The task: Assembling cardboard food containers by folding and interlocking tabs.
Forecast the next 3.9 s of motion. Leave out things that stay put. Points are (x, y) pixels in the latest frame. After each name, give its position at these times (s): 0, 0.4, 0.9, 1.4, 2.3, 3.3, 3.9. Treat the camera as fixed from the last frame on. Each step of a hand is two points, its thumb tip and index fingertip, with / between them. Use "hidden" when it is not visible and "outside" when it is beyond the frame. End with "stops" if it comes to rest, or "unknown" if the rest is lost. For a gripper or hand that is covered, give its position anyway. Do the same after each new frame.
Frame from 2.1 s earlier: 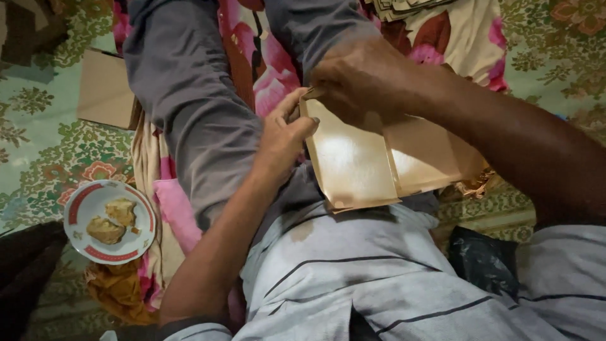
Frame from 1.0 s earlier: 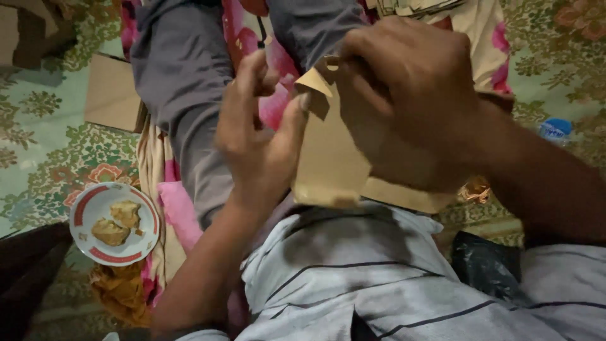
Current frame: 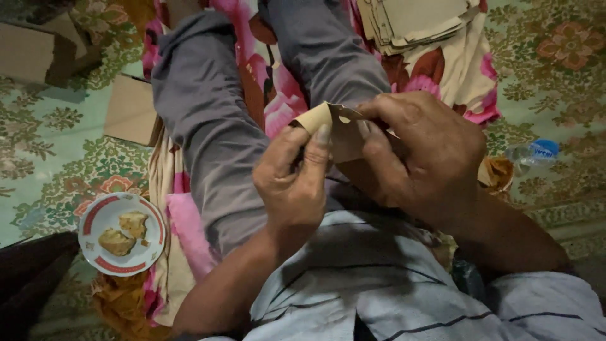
brown cardboard food container: (347, 147) (352, 146) (335, 147) (341, 149) (342, 144) (333, 129) (331, 128)
left hand: (322, 133)/(323, 149) (330, 131)/(330, 135) (321, 118)/(319, 122) (326, 120)/(328, 123) (336, 125)/(336, 133) (335, 131)/(337, 131) (330, 131)/(334, 137)
right hand: (367, 119)/(364, 110) (370, 105)/(372, 104) (372, 118)/(366, 115) (373, 118)/(372, 120) (362, 122)/(365, 116) (357, 134)/(350, 137) (352, 128)/(350, 132)

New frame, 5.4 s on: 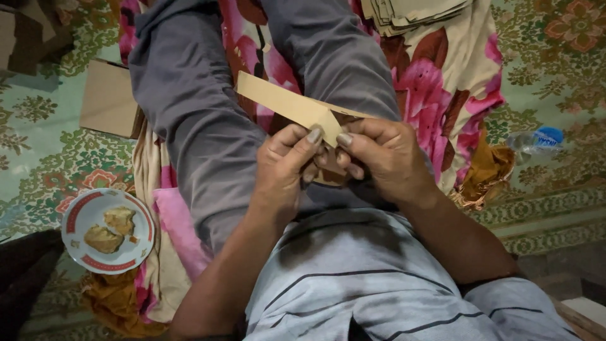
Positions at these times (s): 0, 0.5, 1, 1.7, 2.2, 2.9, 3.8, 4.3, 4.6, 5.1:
brown cardboard food container: (317, 123) (312, 124) (307, 125) stops
left hand: (317, 131)/(318, 144) (315, 142)/(317, 148) (320, 147)/(320, 151) (315, 149)/(316, 153) (307, 150)/(312, 148) (314, 149)/(316, 150) (313, 151)/(316, 154) (315, 152)/(316, 153) (312, 149)/(313, 153) (302, 150)/(304, 150)
right hand: (342, 135)/(335, 137) (338, 141)/(332, 140) (333, 140)/(331, 145) (327, 147)/(327, 153) (328, 149)/(331, 156) (335, 153)/(334, 154) (332, 150)/(331, 156) (332, 149)/(334, 154) (332, 146)/(332, 154) (348, 161)/(347, 166)

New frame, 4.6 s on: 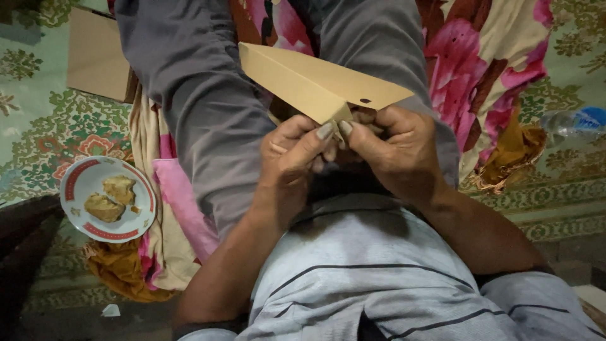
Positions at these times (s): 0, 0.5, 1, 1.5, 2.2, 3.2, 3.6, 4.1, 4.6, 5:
brown cardboard food container: (320, 93) (321, 95) (314, 96) (307, 93) (303, 93) (310, 86) (311, 88) (309, 87) (308, 85) (304, 85)
left hand: (327, 124)/(328, 129) (316, 125)/(318, 126) (310, 128)/(312, 136) (313, 123)/(316, 137) (319, 124)/(320, 138) (318, 100)/(318, 116) (315, 101)/(318, 109) (313, 100)/(315, 110) (316, 105)/(320, 110) (316, 106)/(320, 113)
right hand: (351, 122)/(351, 131) (368, 141)/(367, 147) (375, 106)/(370, 105) (361, 126)/(354, 121) (352, 117)/(352, 119) (348, 90)/(345, 79) (352, 87)/(346, 79) (345, 82)/(343, 77) (346, 90)/(340, 83) (344, 89)/(341, 88)

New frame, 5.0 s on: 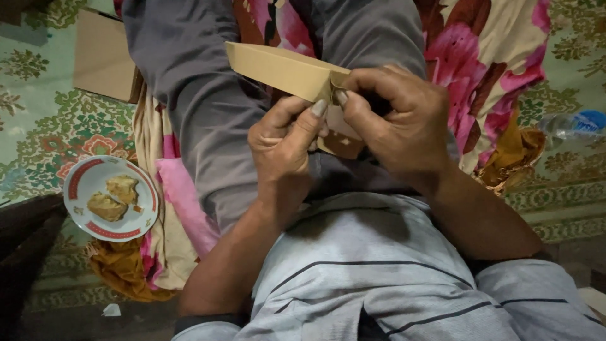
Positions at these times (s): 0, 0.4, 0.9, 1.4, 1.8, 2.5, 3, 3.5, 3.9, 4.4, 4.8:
brown cardboard food container: (309, 85) (306, 85) (305, 85) (298, 86) (298, 87) (297, 90) (304, 96) (345, 82) (355, 86) stops
left hand: (320, 106)/(324, 113) (316, 107)/(321, 112) (319, 107)/(321, 110) (303, 107)/(313, 114) (302, 104)/(312, 106) (303, 104)/(310, 109) (270, 91)/(241, 47) (287, 62)/outside (301, 66)/outside (307, 63)/(307, 0) (312, 67)/(311, 5)
right hand: (348, 90)/(345, 88) (342, 87)/(338, 86) (347, 82)/(346, 87) (333, 94)/(329, 86) (324, 92)/(326, 80) (319, 91)/(323, 81) (323, 85)/(324, 80) (392, 35)/(389, 22) (385, 28)/(384, 2) (380, 32)/(379, 5) (384, 30)/(376, 10)

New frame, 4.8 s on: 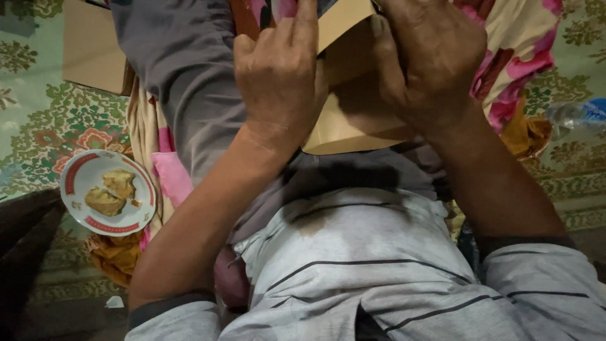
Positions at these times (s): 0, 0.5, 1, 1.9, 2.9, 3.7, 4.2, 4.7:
brown cardboard food container: (352, 78) (350, 79) (344, 78) (341, 76) (347, 81) (344, 91) stops
left hand: (307, 56)/outside (300, 55)/outside (304, 60)/(296, 4) (286, 64)/(285, 7) (305, 56)/(280, 9) (266, 72)/(285, 67) (305, 93)/(301, 75) (312, 93)/(295, 70)
right hand: (382, 15)/outside (378, 20)/outside (364, 16)/outside unknown

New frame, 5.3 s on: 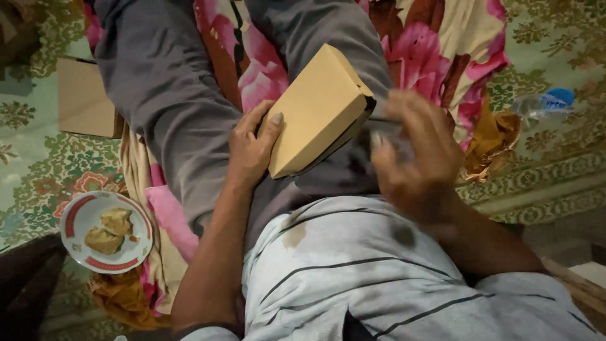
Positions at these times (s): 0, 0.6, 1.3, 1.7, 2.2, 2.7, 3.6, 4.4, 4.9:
brown cardboard food container: (315, 111) (311, 114) (309, 117) (304, 107) (301, 107) (299, 106) (292, 101) (287, 98) (280, 97)
left hand: (279, 117)/(276, 104) (266, 109)/(278, 105) (269, 114)/(278, 103) (289, 155)/(268, 94) (291, 151)/(265, 97) (283, 143)/(256, 97) (265, 128)/(249, 95) (248, 123)/(236, 97) (243, 120)/(238, 96)
right hand: (383, 144)/(393, 118) (365, 112)/(363, 91) (348, 129)/(352, 104) (344, 113)/(344, 91) (341, 100)/(343, 78) (328, 73)/(331, 59) (327, 73)/(316, 54) (332, 66)/(301, 61) (328, 60)/(302, 57)

